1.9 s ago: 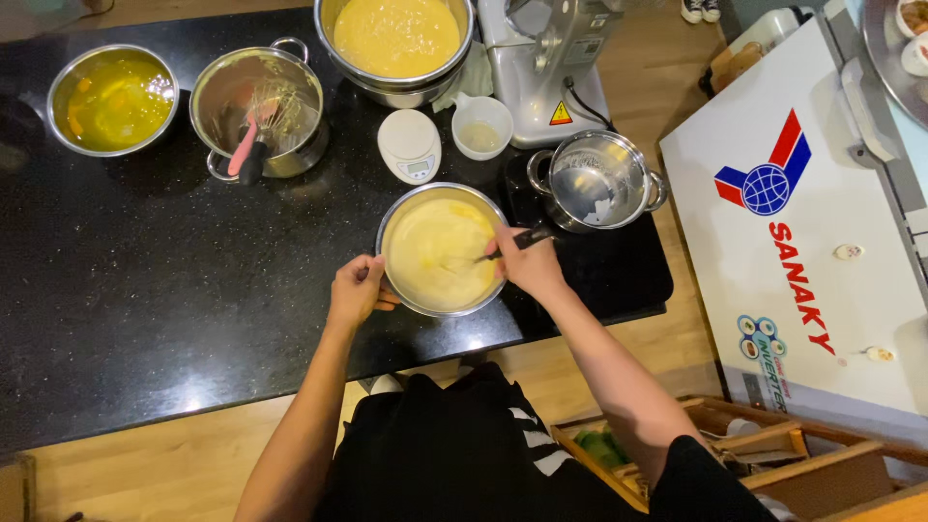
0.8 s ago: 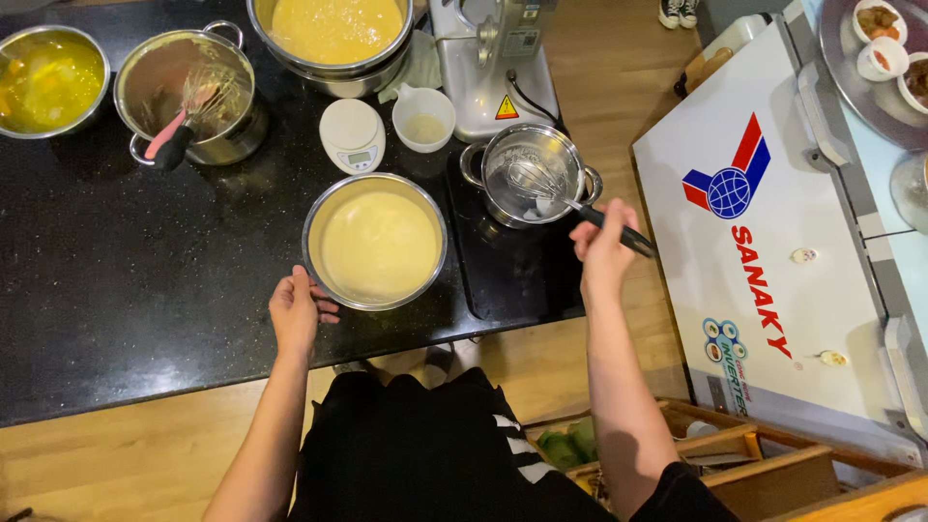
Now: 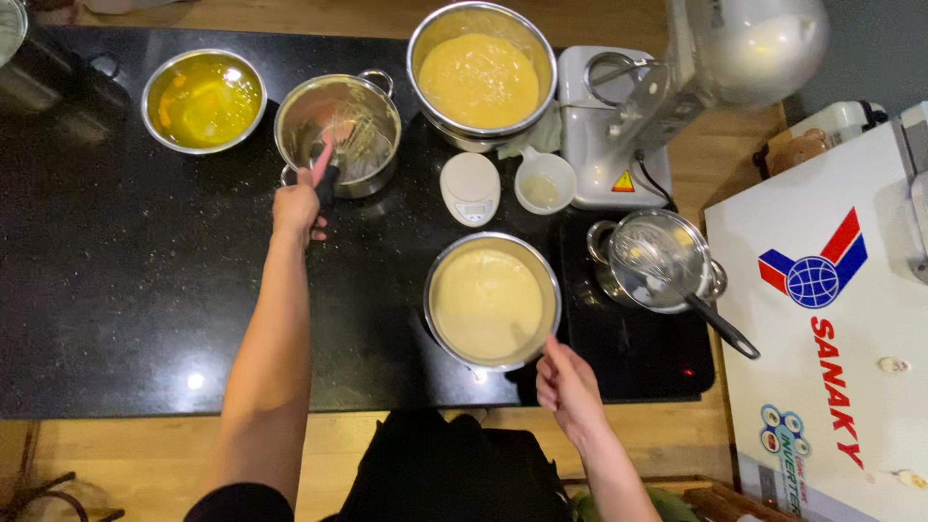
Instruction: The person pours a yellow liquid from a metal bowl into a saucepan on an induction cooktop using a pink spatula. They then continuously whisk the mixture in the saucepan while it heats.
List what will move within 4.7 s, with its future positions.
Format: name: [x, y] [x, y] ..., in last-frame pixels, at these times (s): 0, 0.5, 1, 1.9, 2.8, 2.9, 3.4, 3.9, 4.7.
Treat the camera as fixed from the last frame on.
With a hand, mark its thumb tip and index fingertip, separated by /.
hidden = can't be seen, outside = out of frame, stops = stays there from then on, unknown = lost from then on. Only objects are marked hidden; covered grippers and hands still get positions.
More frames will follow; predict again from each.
stainless steel mixing bowl: [492, 302] [492, 302] [492, 302] [492, 302] [494, 293] [500, 293] [571, 234] [626, 198] [669, 193]
pink silicone spatula: [326, 154] [291, 178] [406, 116] [409, 147] [485, 220] [489, 218] [566, 119] [639, 83] [688, 89]
left hand: [304, 170]/[320, 194] [284, 238]/[304, 253] [393, 273]/[392, 272] [399, 323]/[400, 325] [424, 311]/[439, 335] [430, 311]/[449, 342] [495, 241]/[510, 283] [559, 189]/[562, 239] [627, 185]/[619, 238]
right hand: [546, 338]/[553, 361] [426, 297]/[425, 304] [430, 171]/[436, 179] [426, 161]/[430, 186] [518, 236]/[531, 241] [525, 238]/[537, 241] [616, 156]/[615, 176] [686, 134]/[672, 157] [723, 141]/[702, 166]

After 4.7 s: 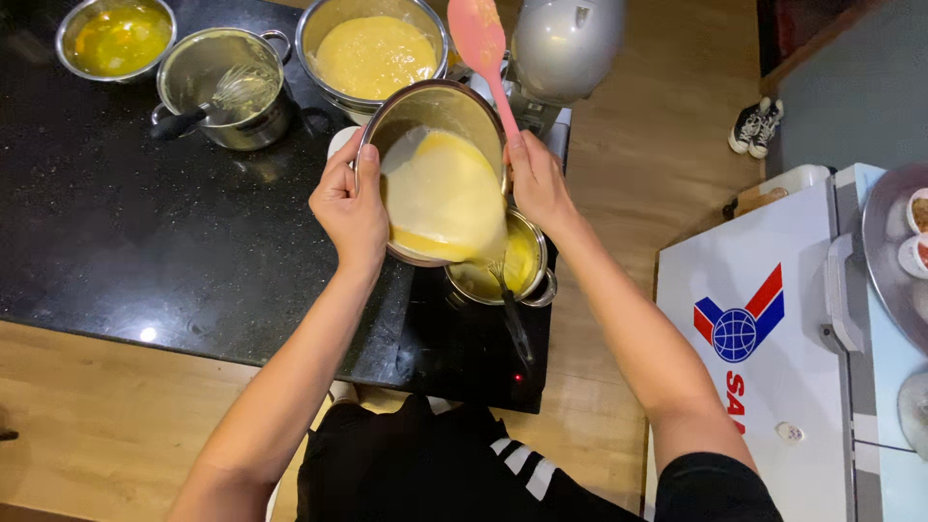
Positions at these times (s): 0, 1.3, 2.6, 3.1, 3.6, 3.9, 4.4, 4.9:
stainless steel mixing bowl: [434, 173] [486, 180] [518, 210] [491, 201] [477, 202] [477, 203] [475, 203] [474, 184]
pink silicone spatula: [494, 84] [572, 142] [555, 207] [514, 181] [532, 151] [455, 209] [455, 210] [471, 138]
left hand: [373, 151]/[369, 205] [461, 182]/[425, 228] [473, 175]/[445, 223] [438, 160]/[410, 210] [409, 160]/[380, 208] [419, 158]/[384, 200] [418, 153]/[391, 198] [382, 132]/[376, 176]
right hand: [515, 138]/[506, 163] [574, 199]/[553, 205] [593, 235]/[600, 242] [572, 199]/[568, 210] [564, 161]/[581, 171] [494, 210]/[485, 204] [494, 217]/[484, 198] [516, 133]/[530, 134]

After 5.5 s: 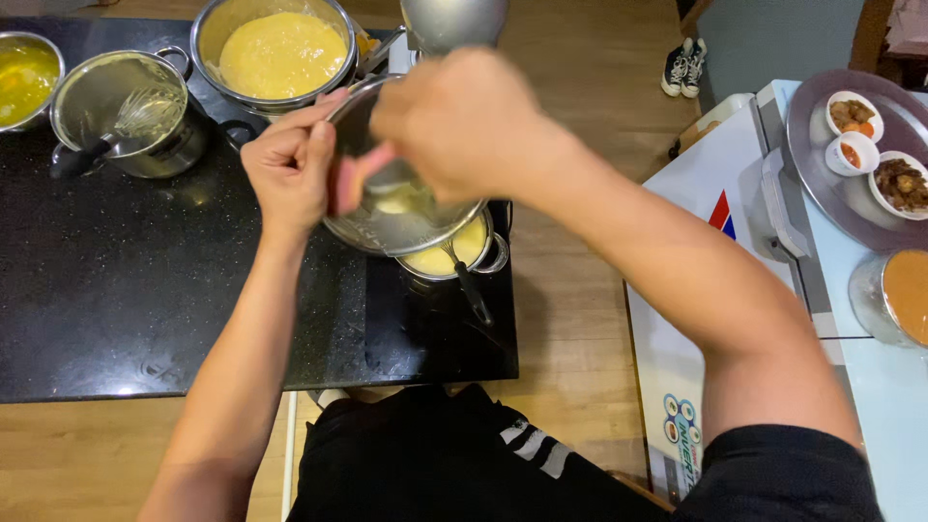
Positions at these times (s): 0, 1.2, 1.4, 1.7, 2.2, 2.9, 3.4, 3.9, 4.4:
stainless steel mixing bowl: [394, 167] [401, 152] [412, 158] [412, 163] [405, 161] [408, 165] [411, 161] [413, 162] [427, 160]
pink silicone spatula: [370, 162] [415, 143] [428, 99] [400, 168] [436, 115] [441, 146] [466, 118] [497, 114] [461, 199]
left hand: [327, 124]/[323, 177] [338, 122]/[319, 171] [357, 130]/[329, 178] [357, 141]/[318, 188] [351, 141]/[316, 186] [336, 155]/[308, 197] [335, 170]/[316, 193] [348, 162]/[338, 197] [367, 176]/[354, 218]
right hand: [409, 152]/[407, 139] [450, 156]/[470, 135] [475, 101]/[484, 94] [450, 174]/[441, 155] [450, 108]/[493, 114] [485, 147]/[499, 145] [510, 123]/[525, 137] [530, 134]/[547, 146] [494, 221]/[510, 230]

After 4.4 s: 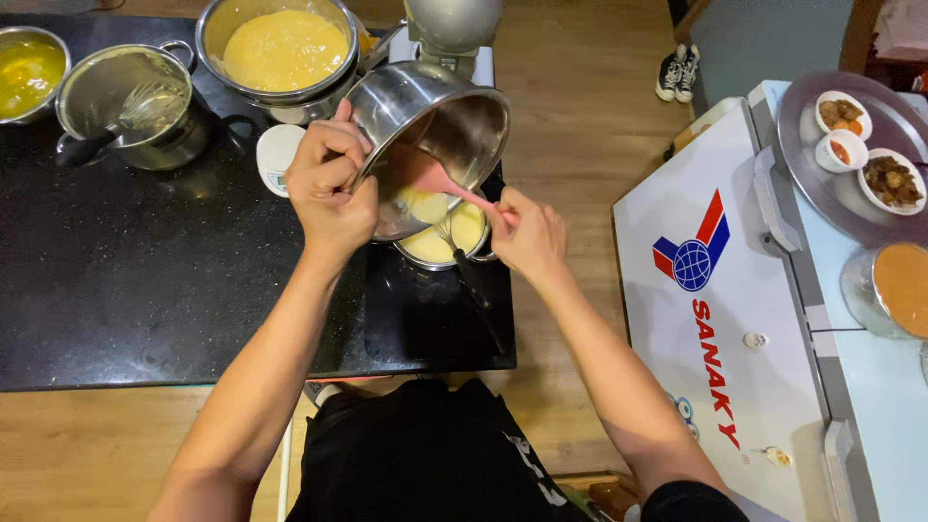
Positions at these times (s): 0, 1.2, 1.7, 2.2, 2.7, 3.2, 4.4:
stainless steel mixing bowl: [423, 145] [425, 142] [438, 146] [437, 152] [422, 141] [397, 153] [390, 154]
pink silicone spatula: [457, 190] [453, 212] [457, 180] [459, 174] [475, 197] [507, 196] [492, 222]
left hand: [365, 160]/[353, 201] [374, 162]/[377, 201] [397, 170]/[401, 207] [400, 168]/[403, 202] [377, 160]/[388, 194] [330, 155]/[332, 196] [326, 162]/[320, 196]
right hand: [489, 211]/[505, 220] [491, 223]/[503, 227] [485, 202]/[482, 200] [490, 195]/[480, 187] [517, 216]/[518, 222] [552, 214]/[568, 218] [523, 234]/[541, 238]

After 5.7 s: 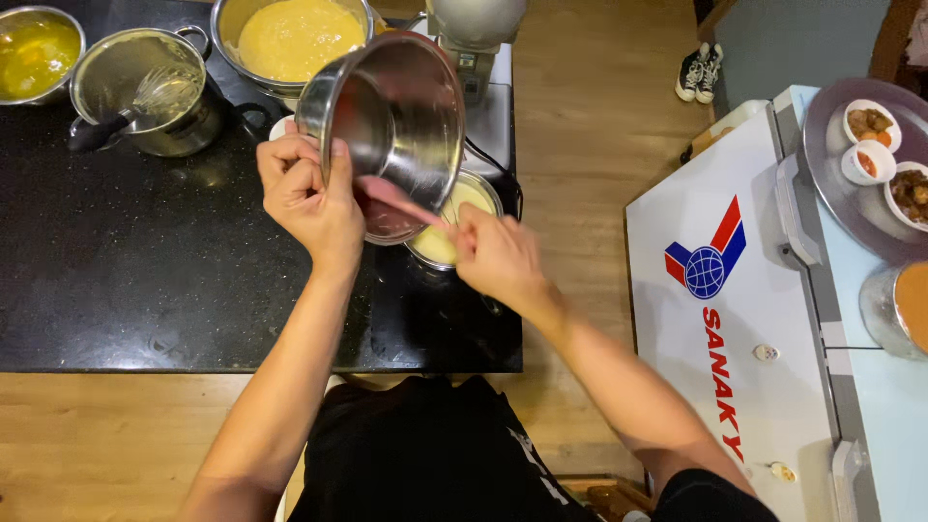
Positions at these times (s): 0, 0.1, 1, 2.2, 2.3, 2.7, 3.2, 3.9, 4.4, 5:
stainless steel mixing bowl: [384, 136] [385, 139] [308, 171] [267, 241] stops
wire whisk with slim black handle: [458, 232] [458, 232] [458, 232] [458, 232] [458, 232] [458, 232] [458, 232] [488, 215] [487, 201] [500, 221]
pink silicone spatula: [410, 207] [408, 229] [521, 228] [242, 268] stops
left hand: [340, 141]/[327, 206] [349, 143]/[332, 207] [230, 177]/[238, 214] [192, 259]/[238, 279] [173, 274]/[220, 288] [112, 261]/[141, 279] [381, 197]/[375, 189] [385, 231]/[393, 246] [385, 225]/[394, 220] [415, 327]/[416, 317]
right hand: [457, 239]/[469, 246] [431, 242]/[450, 251] [545, 259]/[563, 263] [193, 297]/[239, 298] [227, 317]/[258, 319] [440, 353]/[470, 355] [457, 353]/[482, 350] [509, 188]/[500, 209] [492, 187]/[502, 208] [523, 205]/[525, 217]

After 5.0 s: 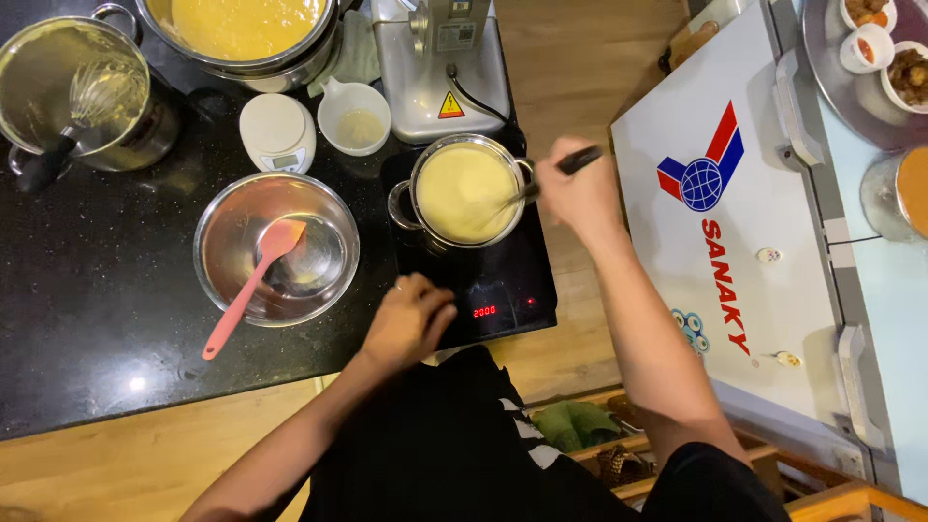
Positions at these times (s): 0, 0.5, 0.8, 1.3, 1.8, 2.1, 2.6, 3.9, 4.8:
wire whisk with slim black handle: [531, 188] [538, 178] [530, 175] [523, 173] [515, 178] [512, 189] [513, 188] [501, 178] [500, 174]
left hand: [454, 309]/[451, 299] [464, 340]/[468, 310] [462, 342]/[470, 311] [460, 341]/[460, 315] [431, 277]/[429, 261] [447, 299]/[448, 292] [438, 282]/[434, 265] [394, 202]/[405, 212] [397, 203]/[407, 212]
right hand: [550, 165]/[555, 179] [563, 151]/[568, 169] [551, 143]/[564, 168] [534, 142]/[547, 166] [526, 152]/[538, 176] [521, 162]/[540, 181] [525, 155]/[539, 174] [497, 156]/[520, 171] [494, 159]/[509, 171]

